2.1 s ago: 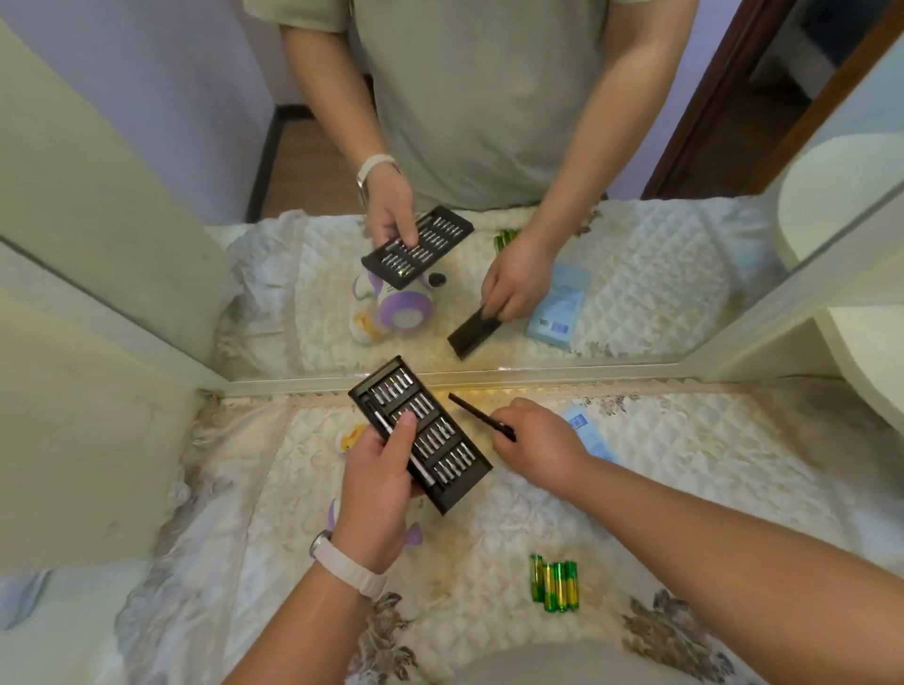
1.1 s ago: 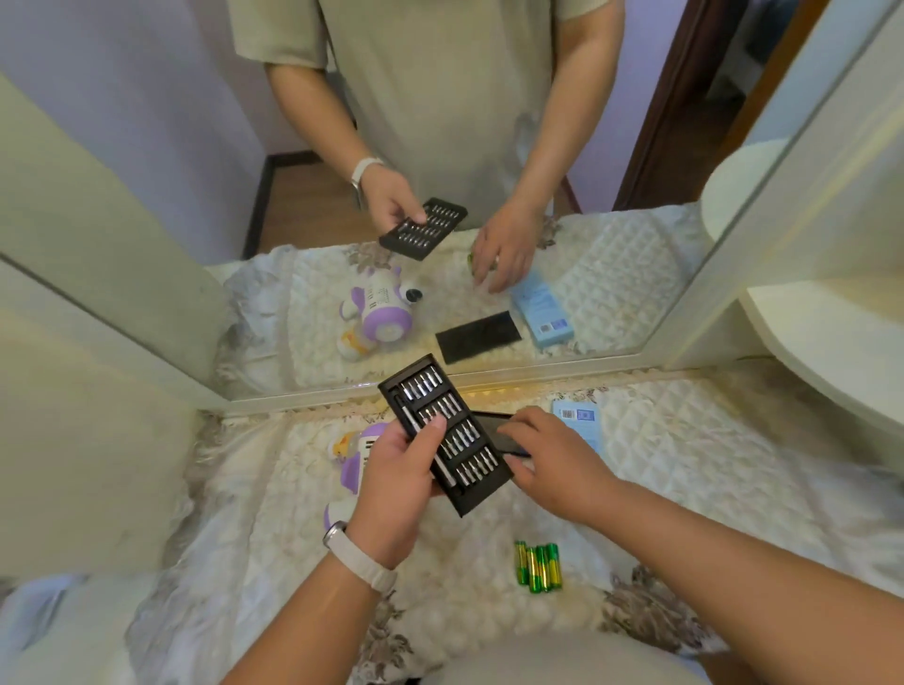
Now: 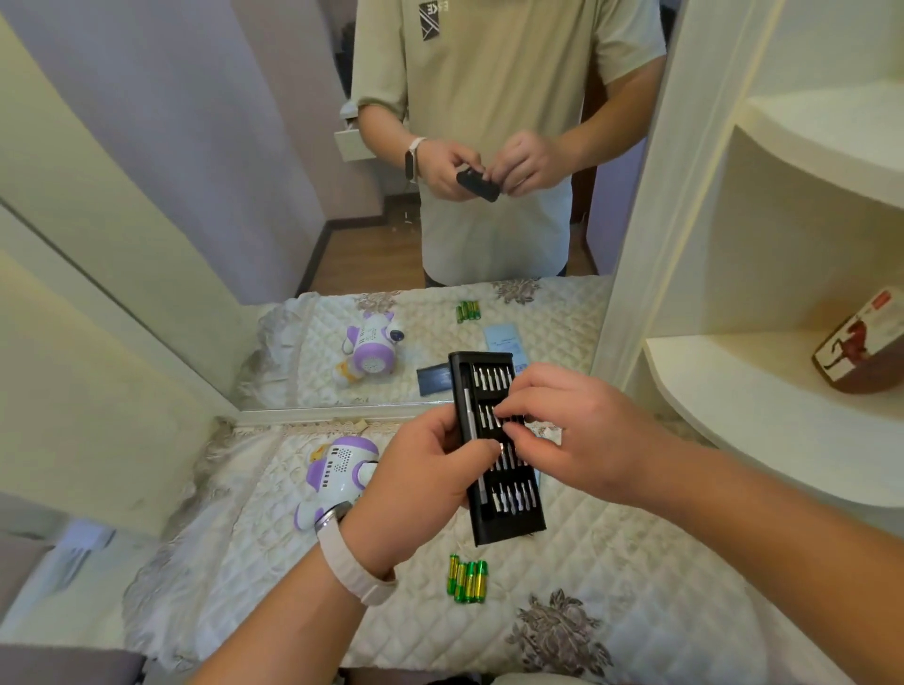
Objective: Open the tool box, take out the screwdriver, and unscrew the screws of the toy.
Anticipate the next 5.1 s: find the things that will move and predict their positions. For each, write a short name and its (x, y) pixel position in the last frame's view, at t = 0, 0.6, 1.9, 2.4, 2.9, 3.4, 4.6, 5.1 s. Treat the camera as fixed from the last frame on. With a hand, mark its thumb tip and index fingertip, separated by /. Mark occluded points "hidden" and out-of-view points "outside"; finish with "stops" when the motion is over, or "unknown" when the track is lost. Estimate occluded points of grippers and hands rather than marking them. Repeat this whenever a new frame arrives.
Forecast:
black screwdriver bit tray: (497, 448) (515, 408) (534, 375) (538, 378) (511, 383) (515, 388) (544, 396) (537, 408)
silver screwdriver: (475, 441) (493, 401) (515, 365) (517, 365) (490, 372) (495, 378) (523, 403) (514, 419)
left hand: (490, 445)/(506, 423) (513, 404)/(529, 385) (541, 370)/(543, 350) (537, 372)/(546, 354) (511, 375)/(519, 360) (504, 383)/(521, 365) (524, 390)/(523, 357) (511, 393)/(500, 380)
right hand: (505, 421)/(494, 412) (529, 371)/(518, 367) (541, 344)/(526, 332) (542, 352)/(536, 347) (558, 346)/(554, 349) (537, 364)/(534, 382) (544, 390)/(532, 383) (538, 402)/(534, 404)

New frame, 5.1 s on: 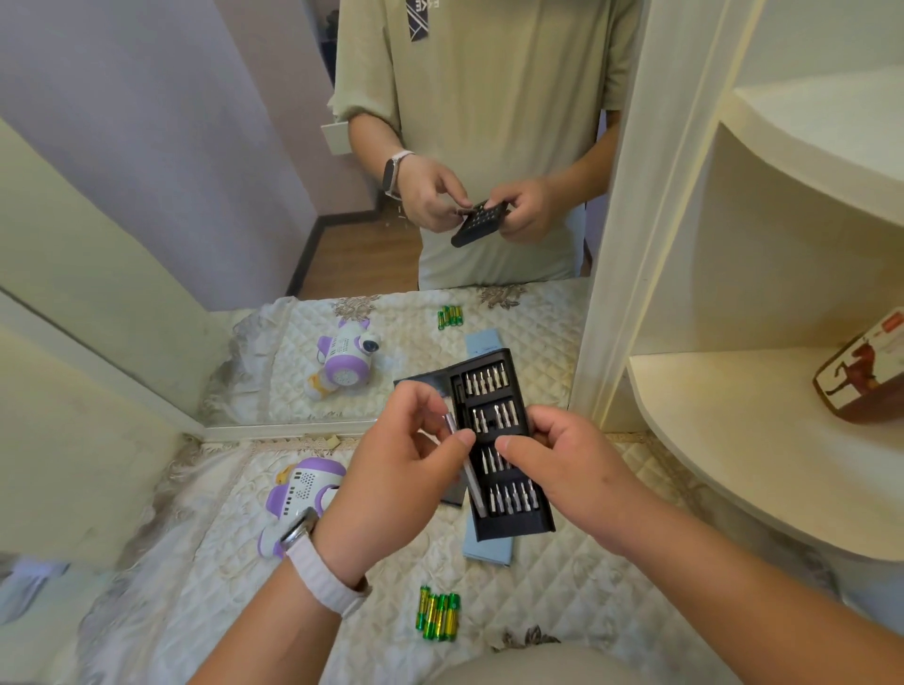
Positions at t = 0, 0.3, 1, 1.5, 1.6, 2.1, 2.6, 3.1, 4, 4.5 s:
black screwdriver bit tray: (500, 443) (480, 468) (413, 565) (393, 540) stops
silver screwdriver: (466, 465) (443, 494) (315, 544) (260, 540) (247, 537) (251, 515) (310, 510) (341, 481) (314, 477) (300, 500)
small screwdriver bit: hidden hidden hidden hidden hidden hidden hidden (377, 457) (331, 449) (317, 460)
left hand: (465, 431)/(449, 421) (437, 481)/(443, 471) (317, 524)/(325, 522) (265, 521)/(271, 519) (254, 517)/(260, 516) (259, 494)/(264, 493) (314, 490)/(323, 489) (345, 463)/(351, 459) (317, 461)/(327, 457) (307, 488)/(317, 480)
right hand: (498, 440)/(493, 442) (480, 464)/(472, 466) (416, 553)/(417, 576) (400, 536)/(400, 564) (399, 530)/(405, 559) (372, 518)/(358, 497) (367, 480)/(356, 465) (379, 474)/(364, 451) (340, 452)/(321, 442) (326, 461)/(315, 456)

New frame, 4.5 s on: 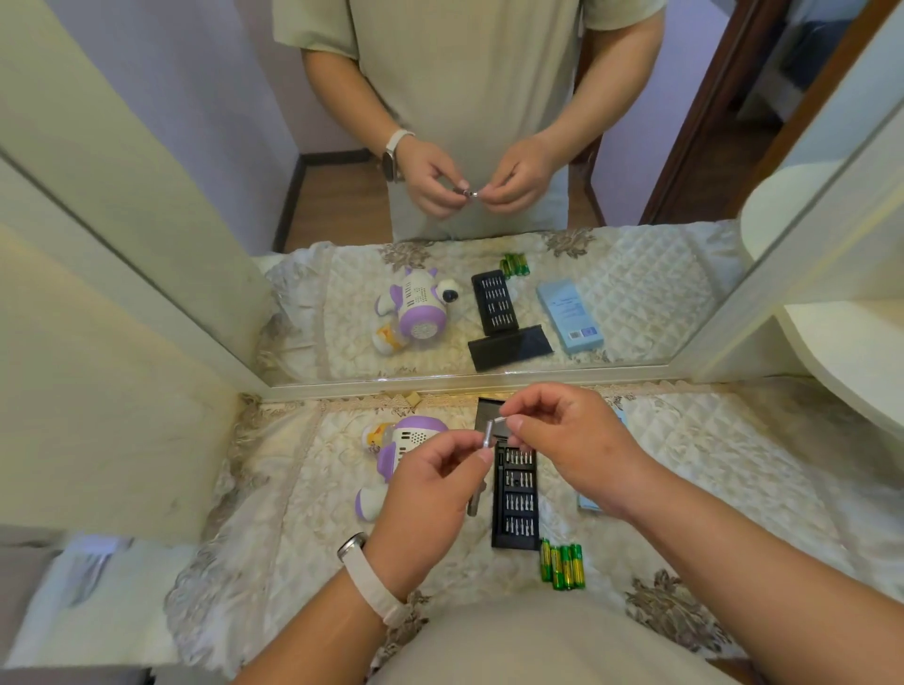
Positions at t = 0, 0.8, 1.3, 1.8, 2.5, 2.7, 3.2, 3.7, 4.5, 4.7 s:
silver screwdriver: (480, 463) (481, 478) (451, 491) (389, 509) (355, 516) (375, 511) (385, 469) (442, 479) (515, 504) (524, 494)
small screwdriver bit: (500, 419) (503, 453) (467, 472) (399, 497) (377, 509) (391, 504) (370, 448) (419, 460) (489, 487) (496, 478)
left hand: (486, 450)/(495, 441) (483, 476)/(497, 470) (449, 492)/(462, 485) (379, 511)/(400, 510) (355, 515)/(372, 511) (373, 510)/(388, 510) (385, 464)/(384, 468) (406, 472)/(398, 460) (448, 493)/(395, 437) (449, 490)/(396, 433)
right hand: (507, 420)/(502, 415) (512, 448)/(504, 447) (478, 466)/(466, 469) (409, 488)/(394, 494) (386, 502)/(374, 505) (397, 502)/(382, 495) (392, 489)/(395, 476) (447, 480)/(441, 492) (522, 508)/(520, 519) (530, 497)/(529, 508)

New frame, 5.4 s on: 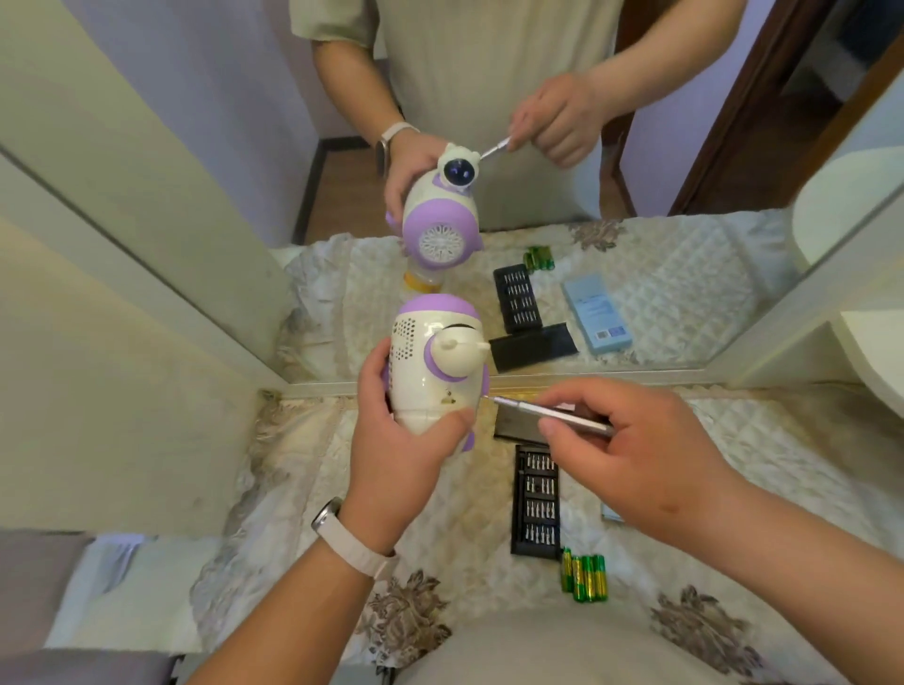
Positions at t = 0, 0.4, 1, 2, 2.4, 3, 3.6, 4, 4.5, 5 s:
silver screwdriver: (558, 417) (544, 391) (548, 391) (559, 357) (561, 352) (495, 405) (279, 499) (140, 537) (78, 542) (128, 501)
small screwdriver bit: (490, 398) (467, 368) (465, 358) (474, 336) (458, 347) (387, 395) (193, 473) (69, 510) (13, 509) (62, 472)
white and purple bubble toy: (435, 364) (420, 316) (426, 304) (439, 274) (426, 283) (375, 308) (234, 362) (150, 385) (105, 381) (127, 356)
left hand: (475, 415)/(401, 335) (473, 382)/(384, 288) (484, 377)/(389, 261) (492, 359)/(380, 221) (485, 371)/(370, 228) (438, 410)/(311, 254) (289, 460)/(164, 311) (209, 488)/(74, 335) (169, 482)/(17, 330) (199, 462)/(38, 304)
right hand: (539, 422)/(529, 427) (527, 396)/(508, 386) (525, 396)/(508, 385) (547, 324)/(547, 339) (523, 343)/(548, 319) (465, 394)/(476, 366) (257, 488)/(271, 500) (120, 514)/(132, 525) (65, 523)/(55, 523) (109, 480)/(108, 473)

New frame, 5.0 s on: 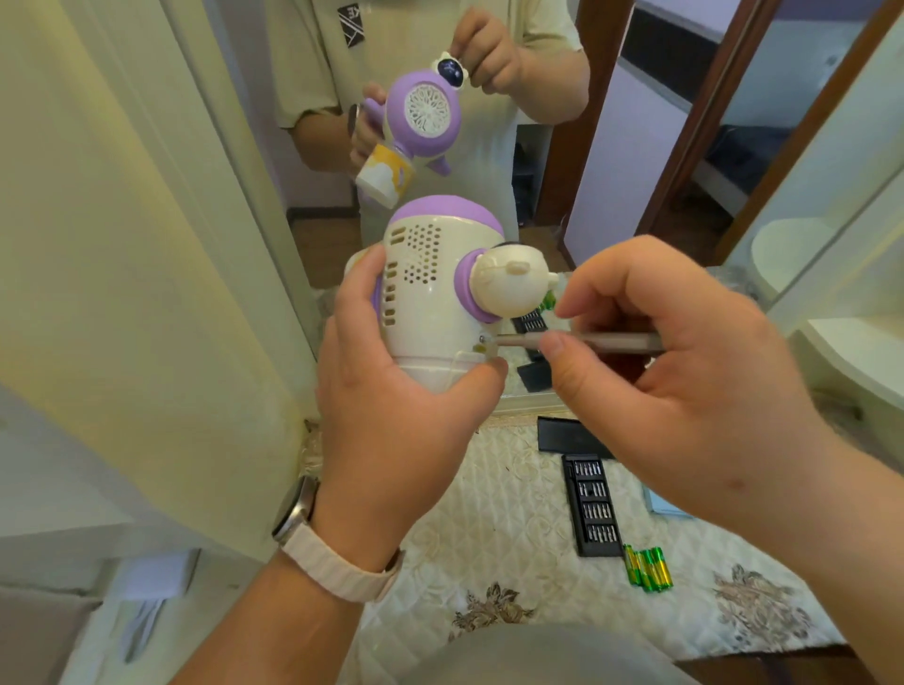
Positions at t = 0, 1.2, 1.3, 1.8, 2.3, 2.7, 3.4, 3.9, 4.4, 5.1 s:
silver screwdriver: (581, 342) (567, 344) (565, 344) (564, 350) (543, 357) (568, 369) (557, 471) (529, 502) stops
small screwdriver bit: (494, 339) (483, 333) (480, 335) (474, 342) (451, 343) (474, 343) (542, 446) (511, 471) hidden hidden
white and purple bubble toy: (441, 291) (438, 294) (436, 297) (436, 302) (418, 304) (415, 312) (458, 378) (458, 402) (460, 387) (561, 316)
left hand: (506, 371)/(394, 244) (498, 361)/(398, 249) (497, 365)/(399, 251) (494, 371)/(401, 258) (472, 371)/(382, 260) (470, 377)/(382, 271) (494, 430)/(431, 347) (489, 444)/(431, 374) (495, 433)/(434, 358) (593, 374)/(525, 275)
right hand: (547, 337)/(566, 322) (525, 325)/(544, 320) (523, 323)/(542, 325) (517, 341)/(530, 328) (496, 335)/(509, 342) (536, 355)/(544, 362) (565, 479)/(550, 479) (533, 501)/(540, 515) (530, 463)/(530, 469) (582, 381)/(588, 383)

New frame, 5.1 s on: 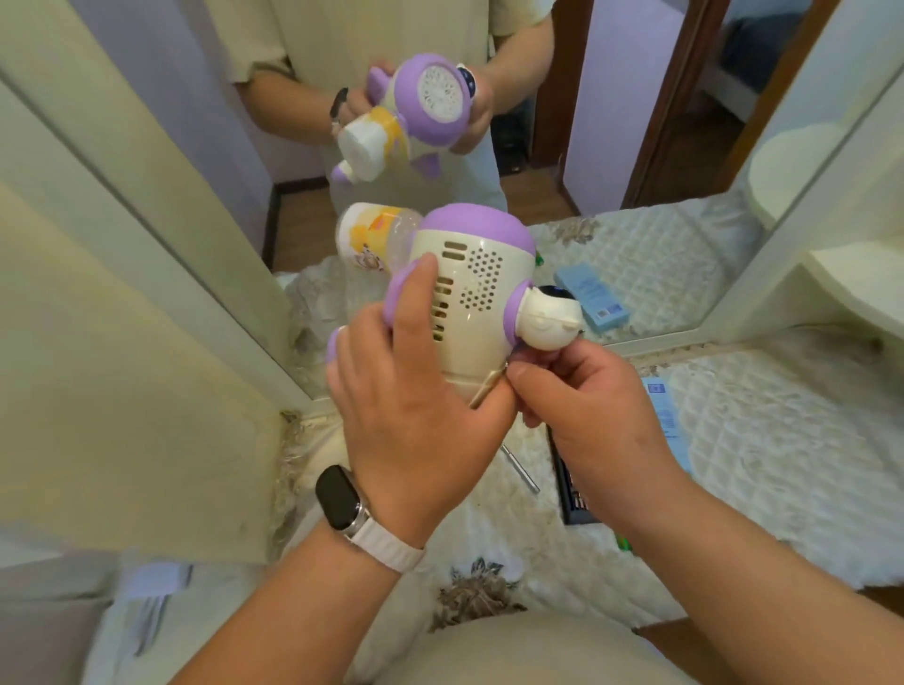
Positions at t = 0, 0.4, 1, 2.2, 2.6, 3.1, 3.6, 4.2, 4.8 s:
white and purple bubble toy: (468, 301) (547, 284) (623, 300) (532, 386) (566, 359) (639, 340) (692, 308) (681, 314) (638, 296)
left hand: (515, 362)/(416, 258) (586, 355)/(502, 241) (668, 361)/(580, 263) (569, 411)/(503, 372) (609, 380)/(537, 342) (700, 385)/(596, 315) (757, 382)/(634, 268) (735, 388)/(620, 282) (691, 355)/(586, 287)
right hand: (507, 368)/(508, 373) (595, 359)/(578, 366) (658, 366)/(633, 354) (594, 393)/(599, 395) (608, 384)/(603, 385) (705, 395)/(645, 325) (750, 371)/(681, 261) (723, 376)/(696, 242) (669, 338)/(657, 238)

